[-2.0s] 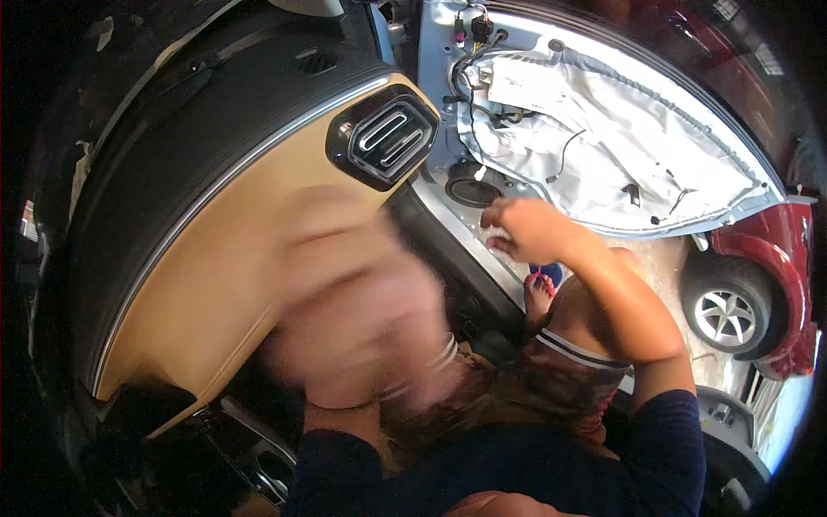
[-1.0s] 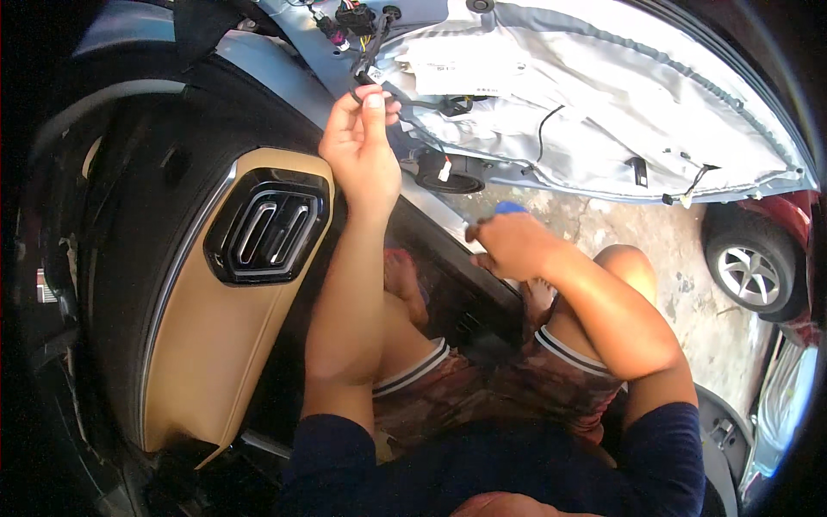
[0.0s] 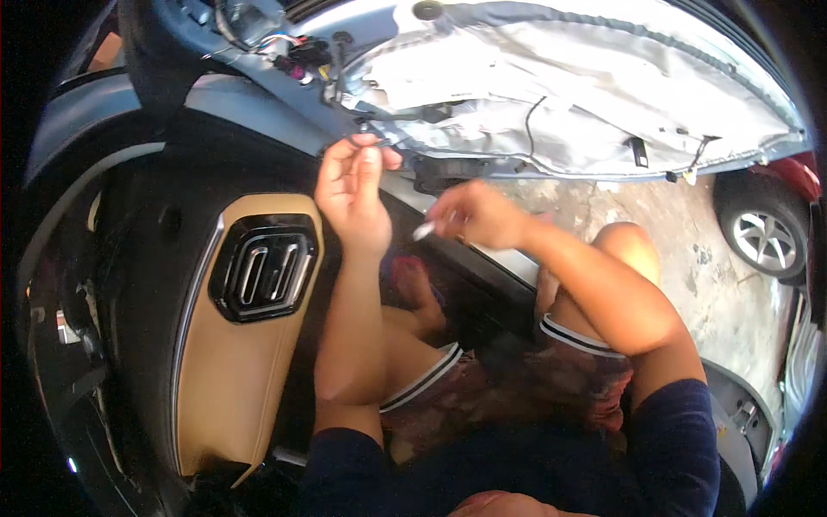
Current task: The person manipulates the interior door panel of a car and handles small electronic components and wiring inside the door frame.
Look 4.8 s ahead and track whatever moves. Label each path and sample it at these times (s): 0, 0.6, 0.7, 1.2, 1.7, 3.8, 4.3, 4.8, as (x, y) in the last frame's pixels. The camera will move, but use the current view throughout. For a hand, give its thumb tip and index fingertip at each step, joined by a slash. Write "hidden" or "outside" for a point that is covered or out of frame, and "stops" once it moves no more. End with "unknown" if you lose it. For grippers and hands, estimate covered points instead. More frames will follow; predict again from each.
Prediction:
small white electrical connector: (423, 231) (531, 159) (520, 163) (464, 176) (467, 175) (426, 154) (429, 150) (418, 145)
black wire lead with dark plug: (346, 123) (348, 119) (350, 118) (344, 131) (341, 127) (367, 133) (397, 144) (392, 142)
left hand: (365, 155)/(366, 141) (374, 148)/(373, 131) (379, 145)/(377, 130) (387, 155)/(367, 141) (442, 182)/(436, 164) (364, 150)/(364, 132) (390, 160)/(387, 137) (391, 154)/(388, 135)
right hand: (446, 228)/(431, 215) (527, 160)/(539, 137) (526, 157)/(535, 144) (460, 178)/(464, 189) (484, 173)/(477, 172) (441, 160)/(429, 148) (443, 152)/(429, 141) (442, 158)/(435, 148)

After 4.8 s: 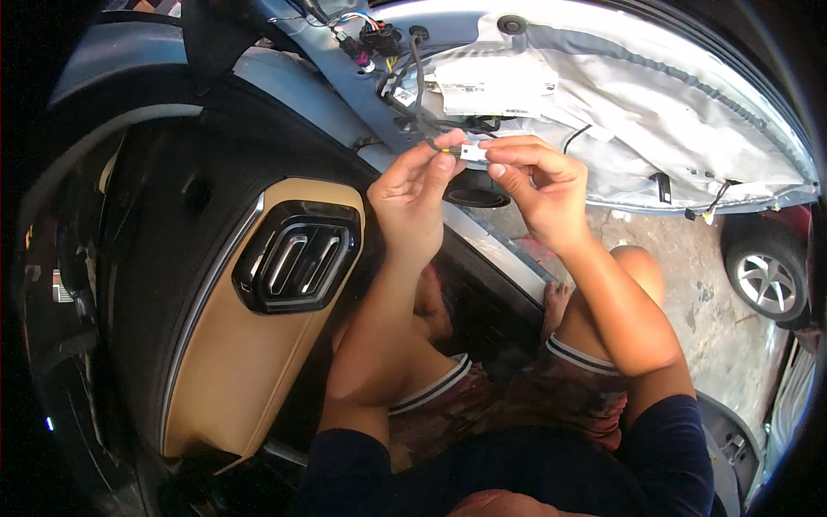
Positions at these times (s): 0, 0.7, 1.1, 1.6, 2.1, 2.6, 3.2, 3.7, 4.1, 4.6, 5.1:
small white electrical connector: (473, 154) (469, 158) (481, 155) (482, 167) (485, 171) (483, 157) (553, 163) (609, 146) (620, 166) hidden hidden
black wire lead with dark plug: (437, 146) (429, 150) (419, 145) (425, 153) (430, 155) (424, 134) (450, 110) (471, 114) (469, 114) (456, 125) (455, 127)
left hand: (446, 158)/(445, 139) (440, 163)/(443, 147) (426, 158)/(437, 143) (416, 159)/(432, 149) (416, 164)/(433, 148) (461, 164)/(457, 146) (436, 145)/(413, 137) (484, 138)/(469, 119) (464, 143)/(470, 138) (466, 168)/(457, 157) (472, 181)/(463, 167)
right hand: (494, 170)/(490, 159) (488, 170)/(484, 158) (493, 168)/(490, 153) (498, 170)/(486, 158) (501, 169)/(491, 159) (496, 160)/(483, 154) (551, 160)/(545, 166) (617, 153)/(606, 134) (617, 171)/(620, 142) unknown

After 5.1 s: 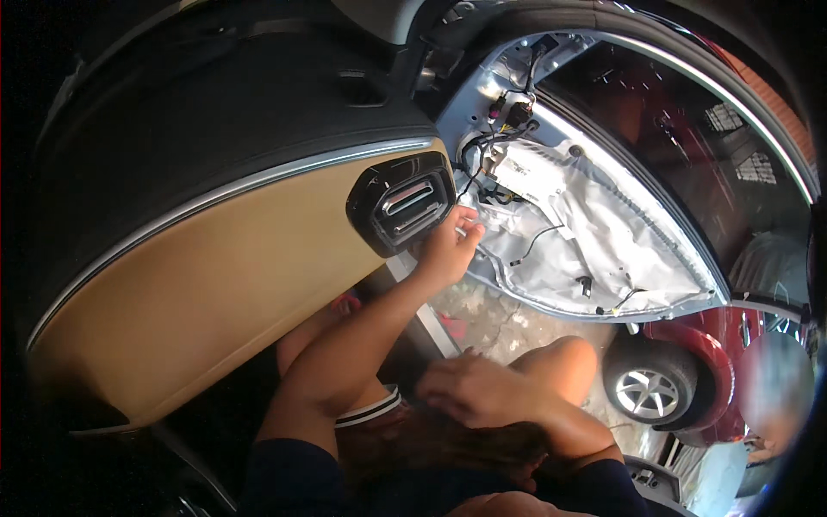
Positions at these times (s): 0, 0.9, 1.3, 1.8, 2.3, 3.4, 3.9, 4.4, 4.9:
black triangular plastic trim cover: (477, 33) (477, 33) (502, 44) (504, 76) (506, 78) (499, 76) (498, 76) (475, 58) (475, 41)
left hand: (479, 230)/(472, 219) (555, 132)/(537, 78) (525, 84)/(491, 45) (509, 115)/(493, 99) (522, 110)/(488, 104) (526, 100)/(515, 94) (523, 105)/(496, 90) (472, 93)/(465, 80) (503, 75)/(456, 49)
right hand: (443, 407)/(427, 392) (540, 403)/(541, 377) (549, 392)/(556, 371) (551, 386)/(557, 368) (555, 385)/(562, 369) (544, 368)/(549, 350) (542, 367)/(547, 352) (542, 370)/(549, 352) (568, 130)/(560, 109)

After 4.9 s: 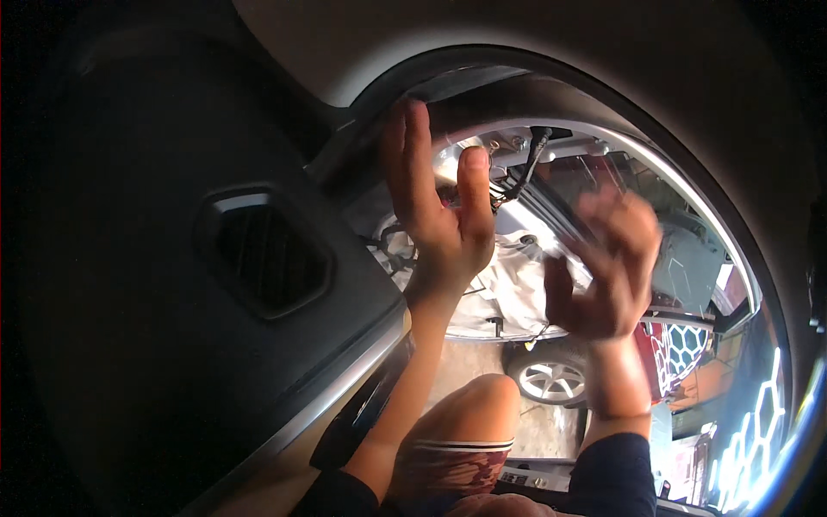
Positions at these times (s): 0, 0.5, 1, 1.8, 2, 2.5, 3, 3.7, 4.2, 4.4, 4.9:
black triangular plastic trim cover: (472, 103) (498, 90) (490, 106) (486, 78) (506, 94) (498, 89) (518, 95) stops
left hand: (486, 157)/(423, 103) (519, 144)/(454, 77) (516, 151)/(468, 90) (517, 140)/(462, 72) (532, 145)/(470, 73) (530, 142)/(458, 75) (541, 243)/(534, 167) (508, 232)/(495, 171) (412, 224)/(377, 179) (414, 220)/(379, 187) (445, 215)/(402, 201)
right hand: (558, 248)/(566, 236) (524, 67)/(526, 52) (513, 86)/(515, 72) (535, 62)/(543, 49) (548, 74)/(533, 44) (541, 55)/(545, 40) (545, 287)/(556, 263) (508, 399)/(510, 392) (474, 413)/(473, 406) (467, 414)/(466, 408) (458, 415)/(455, 410)

